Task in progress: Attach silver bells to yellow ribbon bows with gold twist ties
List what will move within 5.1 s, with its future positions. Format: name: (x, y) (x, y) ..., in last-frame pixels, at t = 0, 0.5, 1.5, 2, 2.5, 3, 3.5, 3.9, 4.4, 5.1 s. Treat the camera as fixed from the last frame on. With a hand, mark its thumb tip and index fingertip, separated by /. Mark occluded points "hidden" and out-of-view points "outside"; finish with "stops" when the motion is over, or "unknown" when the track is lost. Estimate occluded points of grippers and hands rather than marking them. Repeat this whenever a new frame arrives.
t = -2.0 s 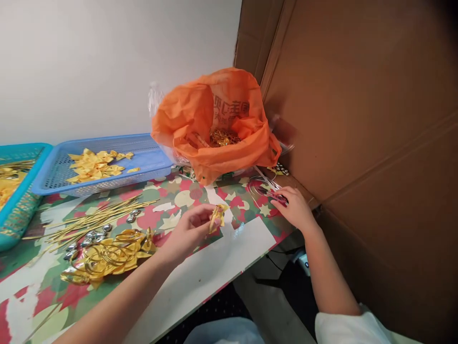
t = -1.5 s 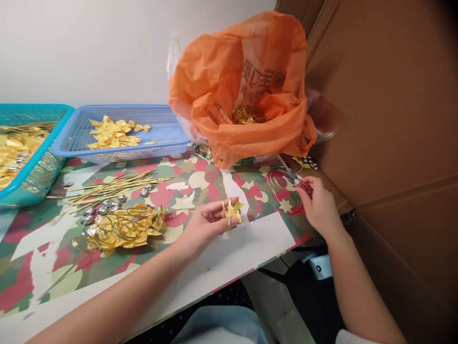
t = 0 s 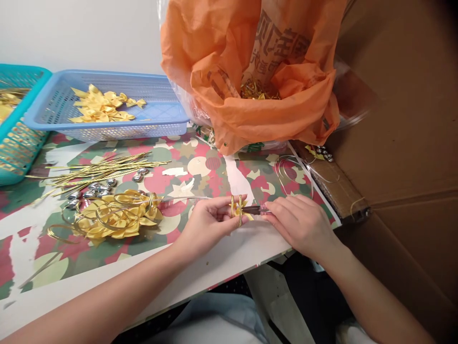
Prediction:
pink-handled thread snips: (258, 209) (269, 204) (266, 229) (273, 226) (267, 225) (270, 224) (300, 192) (288, 199) (285, 199) (293, 219)
bunch of yellow bows with bells: (238, 208) (240, 208) (242, 213) (249, 210) (248, 211) (249, 211) (222, 221) (245, 211) (252, 215) (212, 247)
left hand: (251, 217)/(249, 200) (253, 219)/(251, 200) (233, 209)/(225, 229) (242, 216)/(234, 218) (236, 221)/(231, 229) (240, 218)/(242, 212) (231, 200)/(230, 223) (262, 217)/(254, 213) (259, 218)/(252, 213) (226, 212)/(216, 231)
right hand: (266, 214)/(266, 209) (276, 211)/(276, 203) (240, 231)/(249, 210) (251, 221)/(255, 210) (253, 221)/(261, 205) (256, 217)/(264, 207) (287, 201)/(292, 196) (284, 198)/(283, 194) (281, 185)/(281, 182) (257, 90)/(256, 95)

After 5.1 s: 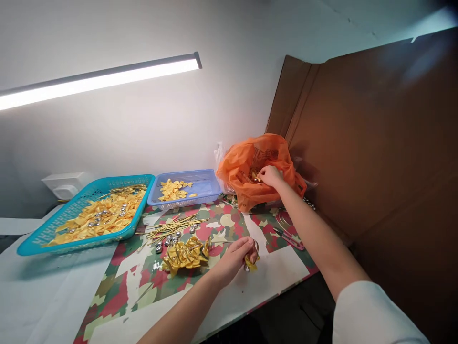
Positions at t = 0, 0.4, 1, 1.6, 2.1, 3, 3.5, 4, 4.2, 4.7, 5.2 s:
bunch of yellow bows with bells: (250, 261) (246, 262) (245, 248) (245, 231) (246, 235) (249, 241) (249, 243) (245, 236) stops
yellow bow with bell and gold loop: (256, 178) (263, 174) (264, 172) (250, 217) (249, 224) (255, 226) (252, 228) (266, 225) (262, 230) (251, 232) hidden
left hand: (255, 237)/(250, 253) (249, 235)/(243, 253) (245, 232)/(249, 229) (252, 234)/(247, 221) (253, 235)/(248, 245) (253, 241)/(250, 250) (248, 236)/(244, 246) (242, 237)/(240, 242) (244, 237)/(243, 242) (250, 238)/(252, 243) (254, 242)/(248, 245)
right hand: (258, 175)/(258, 177) (265, 169)/(263, 170) (265, 155)/(265, 158) (247, 202)/(249, 205) (248, 206)/(250, 209) (253, 208)/(254, 212) (252, 216)/(251, 219) (254, 212)/(251, 213) (250, 227)/(246, 222) (243, 232)/(241, 230) (243, 234)/(240, 230)

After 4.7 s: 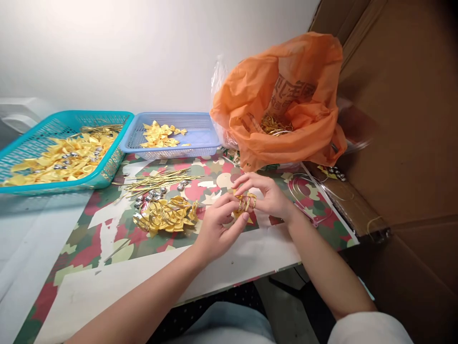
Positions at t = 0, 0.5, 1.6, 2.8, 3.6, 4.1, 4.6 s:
bunch of yellow bows with bells: (241, 207) (242, 209) (241, 215) (241, 235) stops
left hand: (247, 211)/(250, 217) (253, 215)/(244, 218) (244, 201)/(244, 207) (132, 238)/(129, 221) (139, 235)/(150, 206) (138, 247)/(153, 215) (148, 245)/(159, 220)
right hand: (239, 202)/(237, 199) (239, 203)/(235, 199) (273, 140)/(272, 150) (251, 232)/(257, 226) (253, 231)/(260, 226) stops

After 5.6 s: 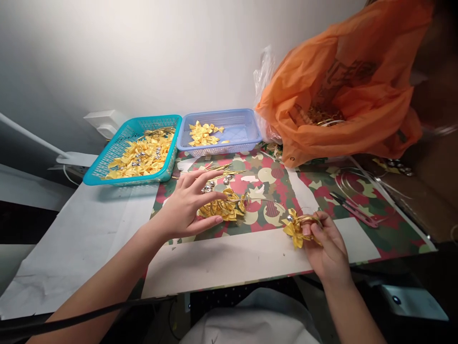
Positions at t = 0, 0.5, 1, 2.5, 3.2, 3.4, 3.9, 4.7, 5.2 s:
bunch of yellow bows with bells: (297, 227) (295, 221) (329, 210) (313, 227) (306, 213) (302, 202) (304, 203) (302, 209) (301, 210)
yellow bow with bell and gold loop: hidden hidden hidden (322, 122) (359, 98) (332, 146) (325, 174) (313, 191) (309, 193)
left hand: (221, 216)/(228, 198) (275, 224)/(281, 219) (320, 217)/(322, 215) (327, 212)/(312, 222) (314, 200)/(310, 198) (309, 194)/(303, 186) (306, 190)/(299, 193) (307, 193)/(303, 199) (308, 194)/(303, 203)
right hand: (313, 224)/(314, 220) (304, 219)/(307, 218) (315, 208)/(322, 197) (323, 125)/(324, 123) (371, 64)/(367, 76) (358, 113)/(347, 122) (329, 160)/(324, 166) (329, 182)/(327, 191) (354, 181)/(366, 193)

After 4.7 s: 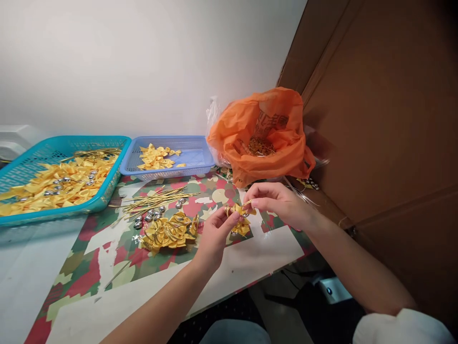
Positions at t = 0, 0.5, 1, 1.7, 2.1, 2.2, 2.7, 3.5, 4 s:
pink-handled thread snips: hidden hidden (282, 214) (270, 214) (266, 223) stops
yellow bow with bell and gold loop: (241, 210) (242, 211) (245, 211) (256, 223) stops
left hand: (241, 211)/(242, 217) (242, 212)/(241, 221) (242, 213)/(240, 224) (249, 225)/(237, 242) (249, 226)/(236, 241) (249, 226)/(236, 241) (249, 227)/(237, 242) stops
right hand: (251, 202)/(250, 209) (265, 200)/(272, 208) (272, 212)/(275, 207) (274, 212)/(268, 220) (267, 223)/(270, 225) (267, 223)/(270, 224) (266, 220)/(272, 225) stops

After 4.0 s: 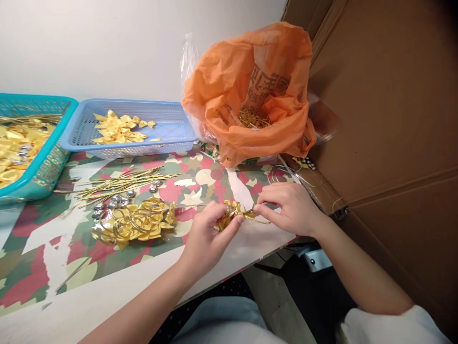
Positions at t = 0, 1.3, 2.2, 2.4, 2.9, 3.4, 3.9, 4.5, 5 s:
pink-handled thread snips: (259, 206) (261, 207) (260, 210) (260, 210) (260, 210) (260, 209) (260, 210) (262, 207) (275, 227)
right hand: (254, 206)/(264, 213) (259, 207)/(264, 210) (257, 211)/(264, 213) (257, 211)/(265, 213) (256, 211)/(265, 213) (257, 212)/(265, 212) (258, 212)/(266, 213) (260, 210)/(266, 209) (255, 221)/(258, 228)

